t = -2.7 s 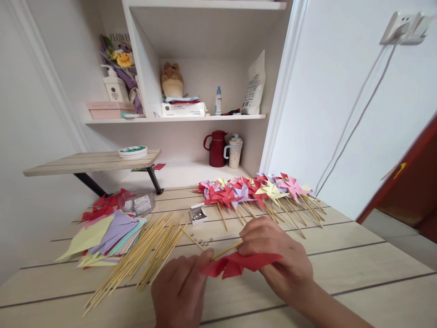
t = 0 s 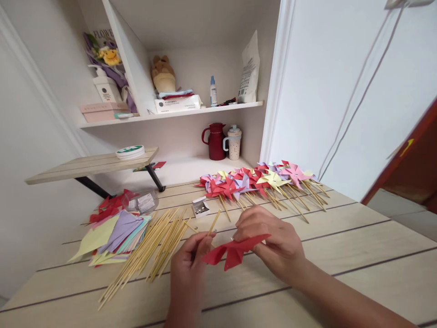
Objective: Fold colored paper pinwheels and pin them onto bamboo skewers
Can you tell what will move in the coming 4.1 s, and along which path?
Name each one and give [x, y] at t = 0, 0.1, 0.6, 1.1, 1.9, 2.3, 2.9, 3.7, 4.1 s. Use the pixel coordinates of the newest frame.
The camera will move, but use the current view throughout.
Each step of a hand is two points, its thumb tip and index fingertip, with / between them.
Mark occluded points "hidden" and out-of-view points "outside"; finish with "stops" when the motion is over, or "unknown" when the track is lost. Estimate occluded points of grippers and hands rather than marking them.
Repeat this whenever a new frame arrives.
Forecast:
red paper pinwheel: [234, 249] [233, 249] [234, 247] [233, 248] [240, 219] [238, 222] [243, 223] [226, 229] [222, 235]
bamboo skewer: [212, 226] [215, 225] [222, 233] [221, 234] [221, 228] [216, 227] [217, 226] [199, 222] [211, 231]
left hand: [211, 238]/[213, 236] [213, 239]/[214, 237] [210, 251]/[216, 242] [210, 249]/[215, 242] [220, 236]/[226, 247] [216, 233]/[222, 247] [217, 235]/[220, 247] [203, 228]/[205, 232] [221, 236]/[214, 233]
right hand: [241, 240]/[236, 243] [240, 239]/[235, 243] [243, 238]/[236, 240] [246, 240]/[236, 240] [237, 213]/[238, 217] [236, 219]/[237, 222] [243, 214]/[240, 218] [228, 224]/[233, 227] [225, 230]/[231, 234]

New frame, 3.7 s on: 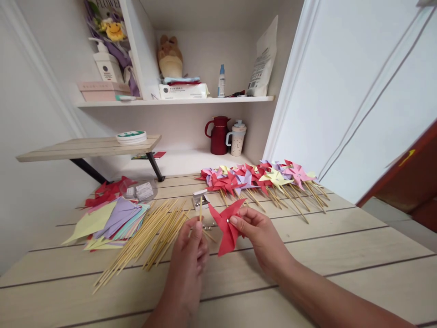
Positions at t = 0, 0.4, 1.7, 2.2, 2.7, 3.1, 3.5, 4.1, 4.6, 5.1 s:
red paper pinwheel: [227, 222] [222, 229] [229, 223] [233, 214] [235, 215] [233, 240] [241, 245] [244, 239] [246, 246] [245, 245]
bamboo skewer: [200, 214] [211, 224] [180, 220] [209, 225] [200, 217] [210, 219] [223, 224] [226, 224] [228, 228] [232, 231]
left hand: [205, 220]/[205, 224] [222, 230]/[213, 226] [195, 219]/[194, 215] [201, 222]/[202, 220] [199, 222]/[201, 218] [206, 228]/[208, 224] [214, 237]/[218, 233] [213, 239]/[219, 232] [214, 241]/[221, 236] [214, 244]/[224, 236]
right hand: [231, 218]/[234, 221] [227, 224]/[232, 228] [231, 220]/[233, 220] [235, 213]/[237, 210] [237, 211]/[239, 209] [239, 234]/[232, 233] [245, 240]/[234, 236] [252, 235]/[240, 232] [257, 242]/[242, 240] [251, 239]/[239, 240]

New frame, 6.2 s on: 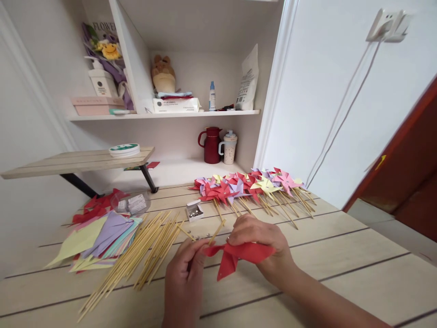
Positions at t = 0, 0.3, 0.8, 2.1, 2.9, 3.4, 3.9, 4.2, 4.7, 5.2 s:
red paper pinwheel: [234, 252] [232, 254] [232, 250] [223, 226] [227, 223] [228, 238] [226, 255] [226, 254] [226, 251] [229, 246]
bamboo skewer: [216, 233] [213, 231] [216, 233] [191, 222] [189, 231] [200, 231] [207, 230] [208, 229] [213, 233] [219, 234]
left hand: [206, 247]/[211, 242] [206, 243]/[211, 244] [209, 246]/[213, 245] [192, 231]/[194, 233] [190, 232]/[195, 238] [200, 235]/[201, 252] [204, 237]/[210, 252] [206, 239]/[210, 256] [211, 244]/[210, 259] [212, 246]/[214, 260]
right hand: [239, 245]/[230, 248] [238, 246]/[228, 249] [238, 244]/[230, 245] [221, 221]/[222, 219] [226, 214]/[226, 215] [226, 230]/[227, 230] [227, 246]/[220, 254] [225, 245]/[220, 253] [229, 242]/[222, 249] [231, 238]/[228, 239]

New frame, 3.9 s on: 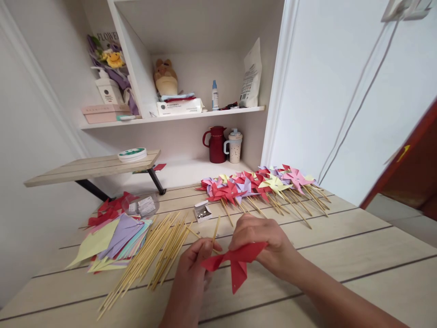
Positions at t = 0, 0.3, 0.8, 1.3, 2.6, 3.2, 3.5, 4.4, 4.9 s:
red paper pinwheel: [236, 257] [236, 256] [236, 253] [239, 248] [238, 248] [244, 250] [246, 250] [208, 217] [186, 208]
bamboo skewer: [216, 231] [217, 231] [222, 234] [229, 235] [235, 238] [232, 249] [234, 250] [205, 242] [193, 253]
left hand: [213, 238]/[220, 253] [215, 241]/[220, 257] [221, 245]/[220, 261] [222, 248]/[224, 262] [216, 258]/[222, 271] [215, 265]/[220, 257] [215, 272]/[220, 258] [206, 235]/[212, 242] [192, 227]/[195, 224]
right hand: [237, 248]/[230, 256] [235, 247]/[230, 255] [239, 244]/[233, 251] [241, 240]/[238, 241] [240, 240]/[240, 239] [243, 240]/[241, 242] [245, 238]/[242, 241] [261, 190]/[250, 184] [209, 257]/[203, 250]

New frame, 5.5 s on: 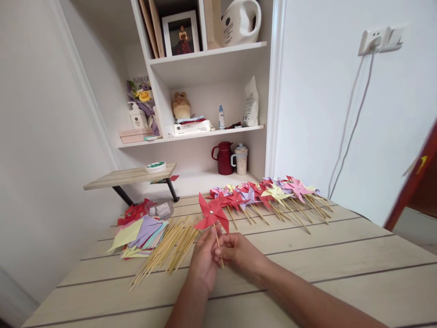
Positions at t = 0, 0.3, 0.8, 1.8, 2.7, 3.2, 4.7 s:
red paper pinwheel: [212, 212] [212, 213] [214, 211] [218, 211] [221, 212] [197, 210] [208, 204]
bamboo skewer: [218, 241] [219, 242] [221, 243] [222, 243] [228, 246] [210, 238] [215, 229]
left hand: [217, 226]/[220, 228] [218, 228]/[220, 228] [223, 231]/[223, 233] [225, 228]/[226, 235] [229, 232]/[232, 242] [209, 224]/[211, 228] [218, 229]/[217, 231]
right hand: [212, 254]/[217, 258] [213, 250]/[221, 256] [215, 245]/[222, 254] [231, 213]/[233, 223] [231, 217]/[235, 231] [220, 236]/[221, 230] [216, 245]/[218, 254]

